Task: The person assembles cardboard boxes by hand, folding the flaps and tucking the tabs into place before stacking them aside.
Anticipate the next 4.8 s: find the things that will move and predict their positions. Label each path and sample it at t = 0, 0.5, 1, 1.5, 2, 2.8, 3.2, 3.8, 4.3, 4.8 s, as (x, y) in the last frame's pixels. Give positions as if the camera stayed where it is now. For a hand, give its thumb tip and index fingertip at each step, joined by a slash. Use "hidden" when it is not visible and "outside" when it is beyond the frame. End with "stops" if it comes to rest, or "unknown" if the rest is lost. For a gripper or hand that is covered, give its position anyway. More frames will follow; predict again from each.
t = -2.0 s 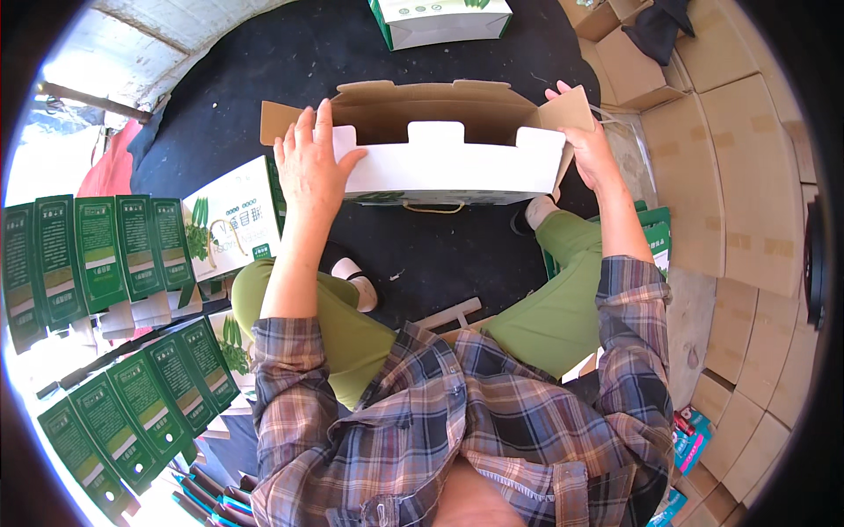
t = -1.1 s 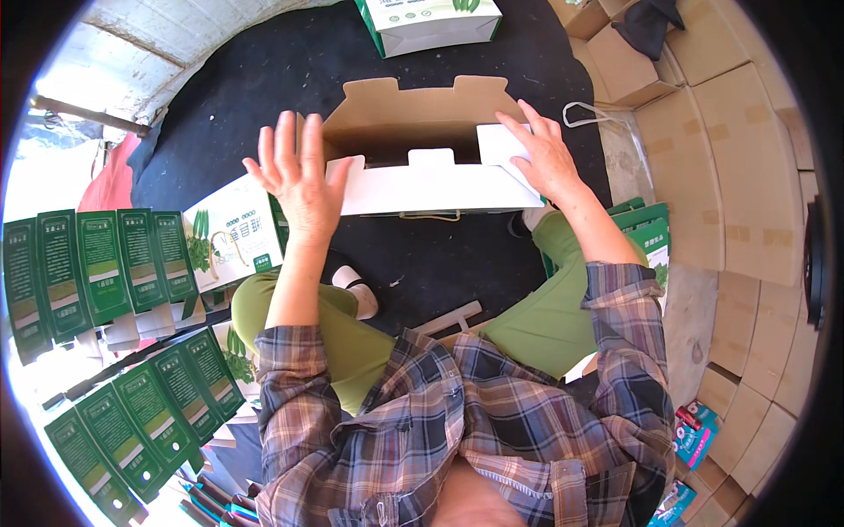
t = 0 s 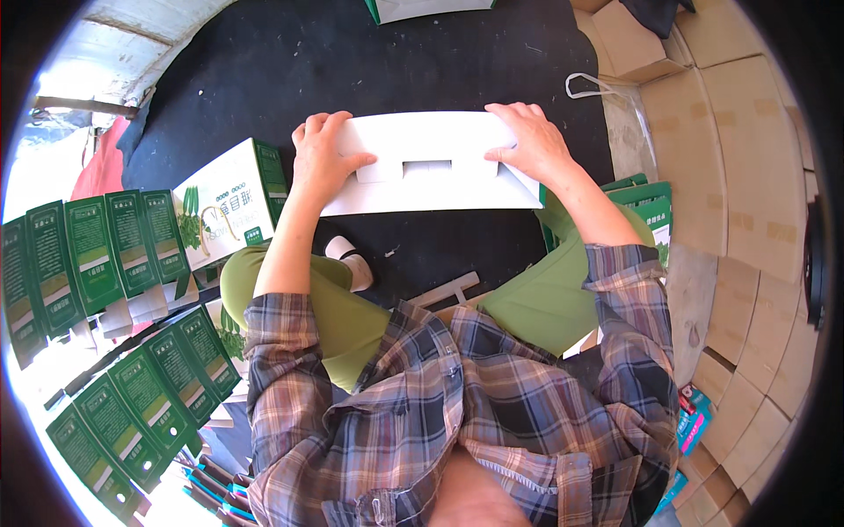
green and white cardboard box: (430, 162) (432, 165) (433, 199) (414, 126) (414, 159) stops
left hand: (368, 158)/(350, 114) (359, 149)/(339, 117) (341, 162)/(333, 157) (301, 149)/(316, 154) (320, 168)/(317, 161) (352, 210)/(341, 161) (338, 172)/(333, 147) (363, 212)/(363, 157) (352, 204)/(365, 160) (355, 207)/(366, 159)
right hand: (493, 151)/(492, 105) (492, 136)/(500, 112) (512, 149)/(510, 168) (534, 118)/(522, 124) (520, 156)/(515, 150) (508, 141)/(501, 124) (502, 142)/(501, 125) (500, 186)/(484, 143) stops

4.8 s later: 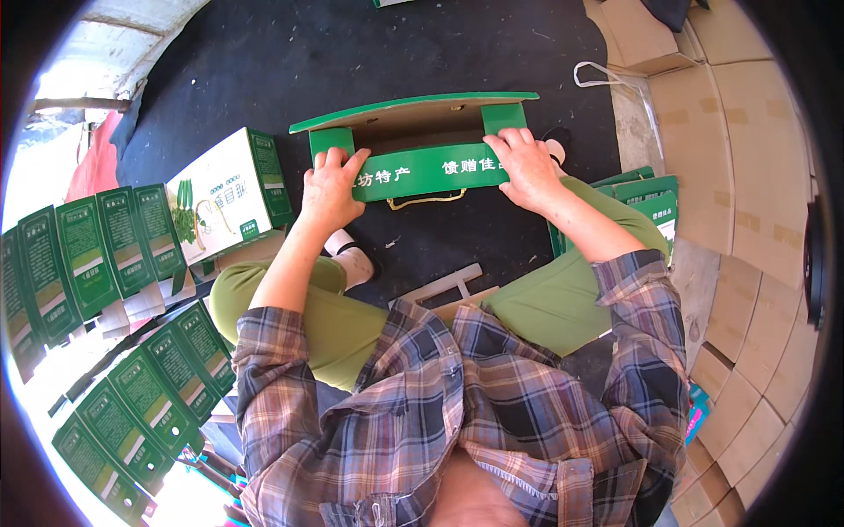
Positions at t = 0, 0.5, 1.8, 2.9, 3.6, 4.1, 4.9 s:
green and white cardboard box: (418, 149) (423, 149) (200, 173) (263, 343) (260, 338) (250, 335) (224, 363)
left hand: (353, 197)/(365, 148) (374, 179)/(384, 137) (170, 221)/(170, 203) (272, 386)/(278, 371) (270, 380)/(274, 367) (252, 376)/(238, 381) (357, 227)/(362, 203)
right hand: (508, 175)/(490, 135) (508, 184)/(489, 131) (541, 122)/(540, 88) (523, 134)/(516, 103) (520, 142)/(514, 110) (517, 131)/(513, 96) (586, 266)/(581, 264)

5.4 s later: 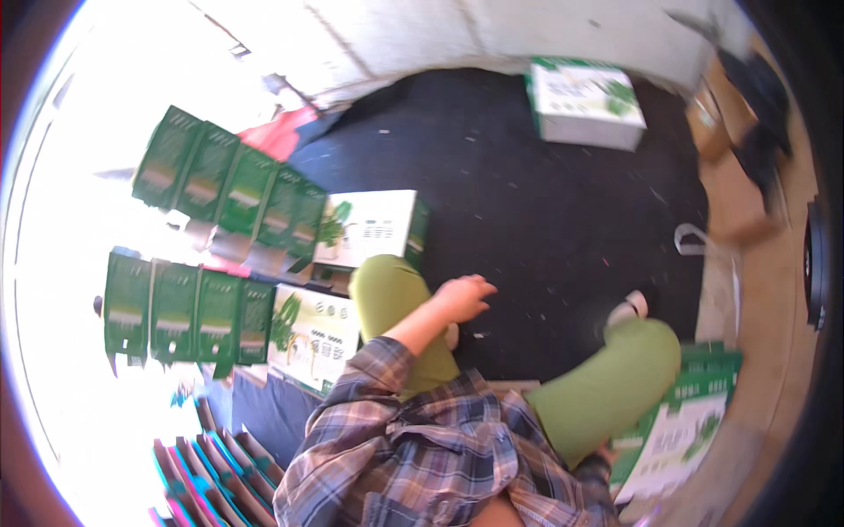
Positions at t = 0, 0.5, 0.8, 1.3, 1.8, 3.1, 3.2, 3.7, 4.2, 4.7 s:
green and white cardboard box: (670, 437) (709, 414) (727, 340) (594, 187) (524, 201) (550, 212) (558, 206) (554, 212) (555, 215) (557, 221)
left hand: (490, 305)/(499, 287) (511, 304)/(521, 283) (514, 269)/(523, 249) (451, 181)/(442, 170) (380, 164)/(391, 167) (473, 205)/(470, 189) (467, 202)/(464, 187) (467, 202)/(458, 185) (480, 218)/(494, 186) (482, 227)/(503, 193)
right hand: (625, 472)/(627, 463) (713, 448)/(717, 438) (733, 392)/(739, 380) (693, 234)/(689, 225) (660, 241)/(653, 229) (666, 215)/(654, 199) (660, 222)/(654, 211) (648, 239)/(645, 225) (645, 234)/(650, 217) (623, 239)/(633, 208)

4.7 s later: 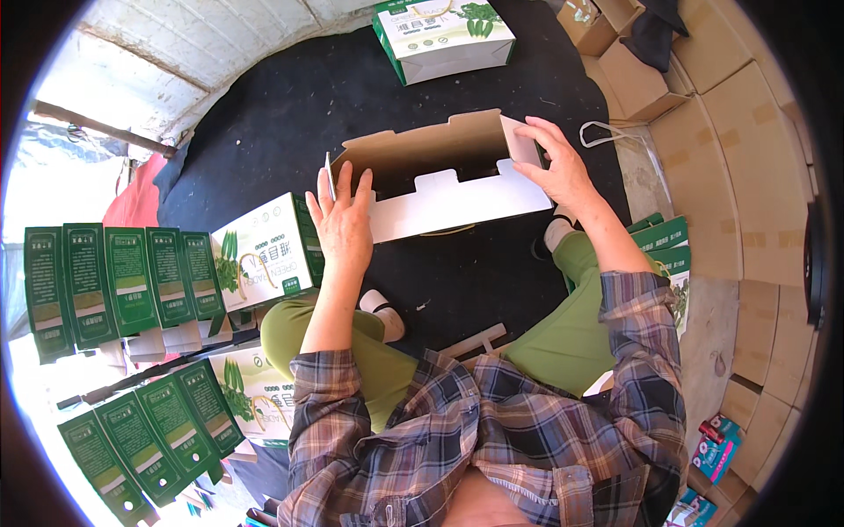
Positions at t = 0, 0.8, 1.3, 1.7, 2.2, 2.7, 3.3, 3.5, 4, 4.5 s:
green and white cardboard box: (442, 178) (442, 179) (443, 196) (449, 209) (443, 209) (463, 260) (448, 183) (442, 192) stops
left hand: (358, 213)/(366, 168) (377, 224)/(403, 200) (353, 202)/(353, 192) (386, 214)/(363, 173) (382, 208)/(359, 180) (393, 222)/(381, 228) (336, 204)/(359, 211) (350, 211)/(365, 220) (376, 222)/(364, 199) (390, 237)/(374, 202)
right hand: (518, 163)/(519, 127) (506, 145)/(506, 105) (506, 166)/(508, 151) (505, 186)/(505, 144) (501, 174)/(506, 147) (533, 191)/(530, 208) (552, 163)/(541, 169) (540, 187)/(536, 182) (538, 184)/(533, 167) (524, 166)/(517, 163)

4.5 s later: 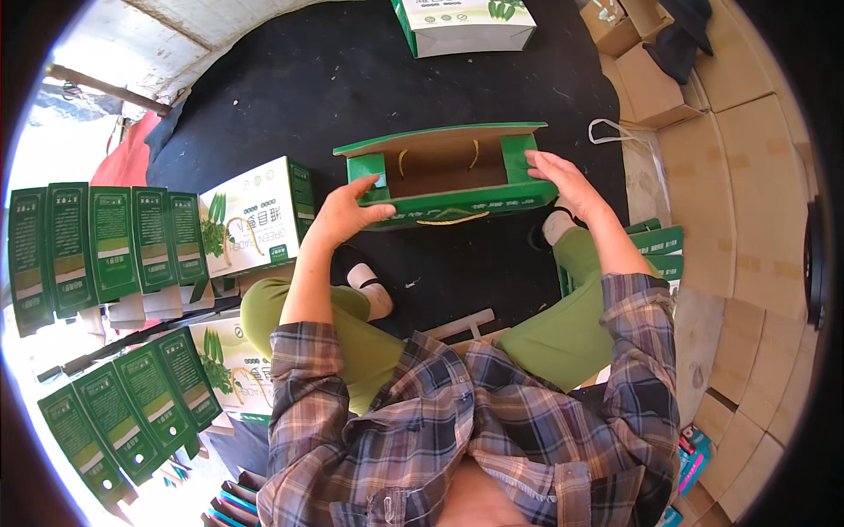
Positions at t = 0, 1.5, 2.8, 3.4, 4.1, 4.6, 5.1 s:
green and white cardboard box: (446, 175) (448, 176) (450, 170) (360, 102) (241, 214) (235, 214) (222, 216)
left hand: (390, 210)/(376, 173) (402, 222)/(406, 172) (424, 217)/(421, 169) (338, 144)/(308, 139) (233, 251)/(244, 241) (227, 253)/(243, 242) (235, 251)/(233, 256)
right hand: (537, 153)/(528, 149) (523, 208)/(514, 165) (525, 206)/(513, 158) (540, 176)/(531, 140) (529, 193)/(521, 162) (526, 195)/(520, 165) (520, 195)/(512, 166)

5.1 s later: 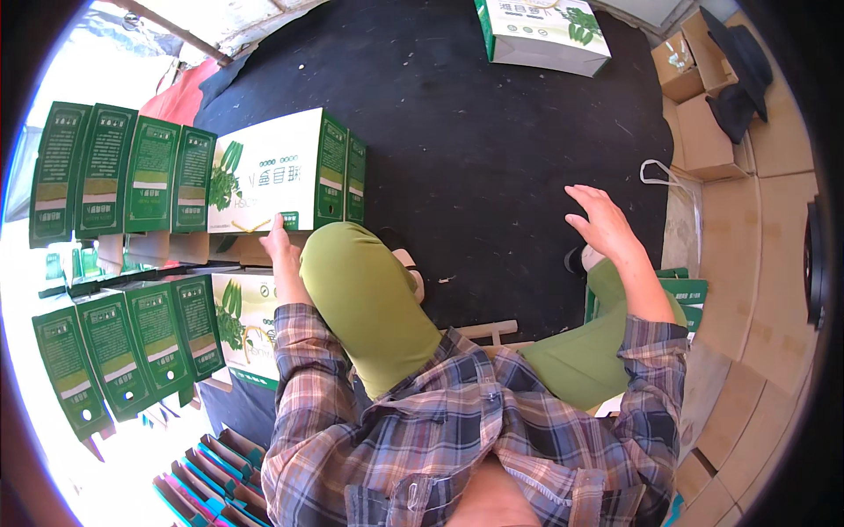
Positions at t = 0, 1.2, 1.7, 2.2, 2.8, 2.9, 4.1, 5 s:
green and white cardboard box: (690, 303) (690, 303) (682, 366) (699, 372) (713, 235) (706, 226) (527, 144) (540, 162)
left hand: (282, 207)/(278, 212) (438, 210)/(444, 180) (440, 213)/(448, 183) (447, 213)/(456, 183) (446, 165)/(444, 138) (441, 156)/(437, 130) (364, 104)/(372, 101) (406, 124)/(409, 112)
right hand: (576, 217)/(575, 187) (606, 354)/(601, 351) (606, 357)/(605, 348) (639, 383)/(634, 376) (712, 269)/(702, 260) (708, 252)/(697, 242) (653, 157)/(676, 144) (643, 186)/(647, 151)

